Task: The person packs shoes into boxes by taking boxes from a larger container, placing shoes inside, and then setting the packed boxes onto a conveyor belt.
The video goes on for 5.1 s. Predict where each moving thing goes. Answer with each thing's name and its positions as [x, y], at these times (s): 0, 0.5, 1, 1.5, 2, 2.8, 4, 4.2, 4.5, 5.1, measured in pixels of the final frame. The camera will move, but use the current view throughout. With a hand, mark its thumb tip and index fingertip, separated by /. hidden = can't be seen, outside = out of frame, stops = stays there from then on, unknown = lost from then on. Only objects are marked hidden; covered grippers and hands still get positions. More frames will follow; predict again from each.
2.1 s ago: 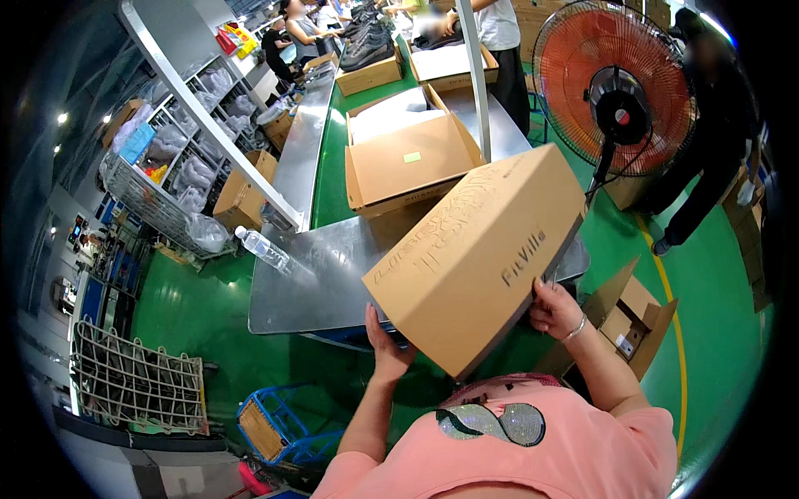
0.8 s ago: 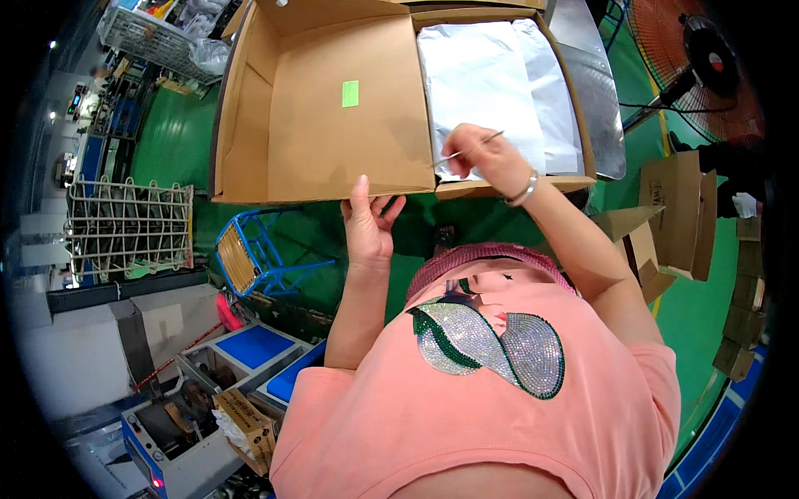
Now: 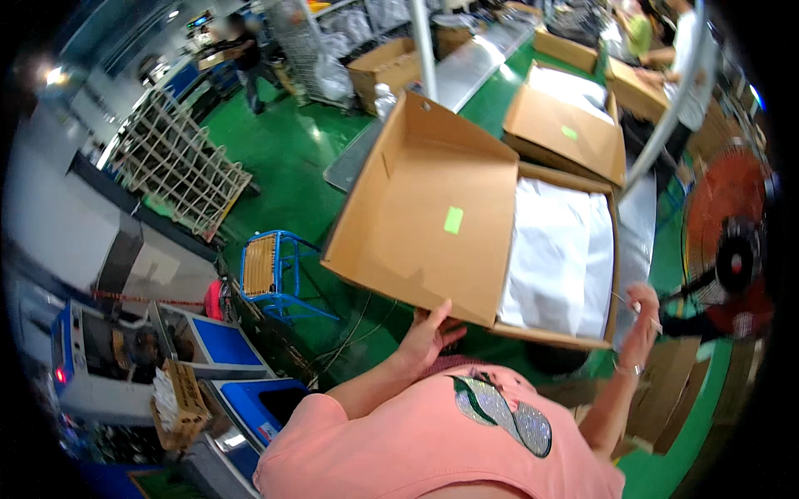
brown shoebox with flat white tissue: [481, 231] [484, 235] [474, 237] [505, 215] [496, 206] [494, 198] [492, 218] [494, 216] [492, 220] [517, 164]
brown shoebox with tissue-wrapped dark shoes: hidden hidden hidden hidden [553, 437] [525, 423] [601, 449] [626, 451] [648, 426] [641, 366]
thin silver pen: [637, 311] hidden hidden hidden [530, 457] hidden hidden hidden hidden [730, 394]
left hand: [440, 298]/[443, 292] [313, 261]/[342, 255] [375, 332]/[380, 327] [463, 328]/[471, 331] [462, 309]/[464, 319] [457, 318]/[459, 329] [434, 335]/[441, 330] [438, 338]/[446, 333] [458, 343]/[466, 337] [529, 252]/[532, 257]
right hand: [646, 302]/[632, 301] [609, 332]/[603, 336] [612, 246]/[609, 249] [585, 319]/[585, 311] [528, 456]/[526, 458] [525, 441]/[521, 446] [611, 489]/[614, 488] [639, 494]/[640, 494] unknown

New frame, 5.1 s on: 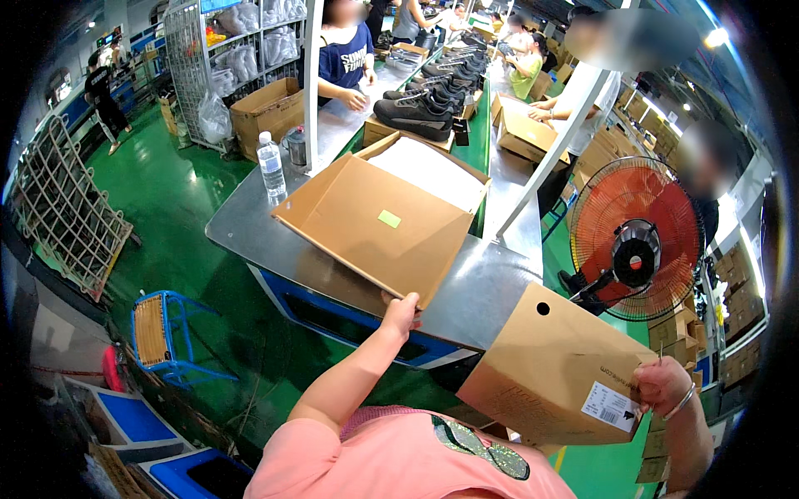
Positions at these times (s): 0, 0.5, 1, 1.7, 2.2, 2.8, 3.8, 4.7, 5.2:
brown shoebox with flat white tissue: [393, 210] [409, 196] stops
brown shoebox with tissue-wrapped dark shoes: [556, 368] [551, 371] [526, 331] [506, 368] [506, 339] [499, 325] [510, 332] [460, 313] [483, 329]
thin silver pen: [660, 362] [662, 317] hidden hidden hidden hidden hidden hidden hidden
left hand: [417, 295]/[420, 298] [475, 375]/[479, 371] [448, 355]/[471, 370] [457, 358]/[433, 331] [516, 263]/[509, 249] [474, 342]/[452, 340] [470, 284]/[453, 260] [406, 347]/[391, 331] [425, 383]/[419, 338]
right hand: [644, 374]/[634, 372] [637, 341]/[635, 351] [598, 265]/[597, 261] [548, 363]/[543, 372] [518, 412]/[514, 410] [567, 371]/[557, 372] [530, 410]/[505, 410] [507, 366]/[494, 373] [521, 383]/[502, 394]

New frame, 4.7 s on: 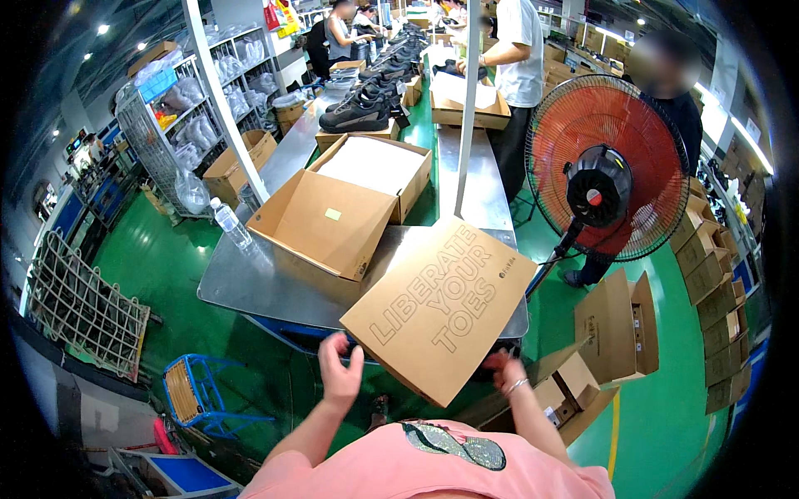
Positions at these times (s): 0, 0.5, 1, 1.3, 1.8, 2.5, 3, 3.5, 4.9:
brown shoebox with tissue-wrapped dark shoes: [439, 307] [450, 317] [387, 293] [377, 301] [376, 302] [381, 299] [379, 324] [328, 369] [295, 330]
thin silver pen: hidden hidden [491, 337] [409, 348] [415, 345] [522, 389] [523, 370] [466, 328] hidden
left hand: [365, 353]/[349, 341] [391, 383]/[369, 342] [361, 366]/[356, 348] [340, 361]/[338, 344] [338, 362]/[346, 349] [192, 337]/[223, 312] [203, 361]/[228, 356] [230, 496]/[243, 477] [218, 449]/[242, 435]
right hand: [500, 347]/[489, 357] [511, 362]/[495, 378] [513, 307]/[466, 335] [390, 350]/[389, 352] [402, 346]/[402, 350] [509, 389]/[518, 396] [516, 379]/[520, 386] [471, 336]/[475, 339] [396, 252]/[406, 264]

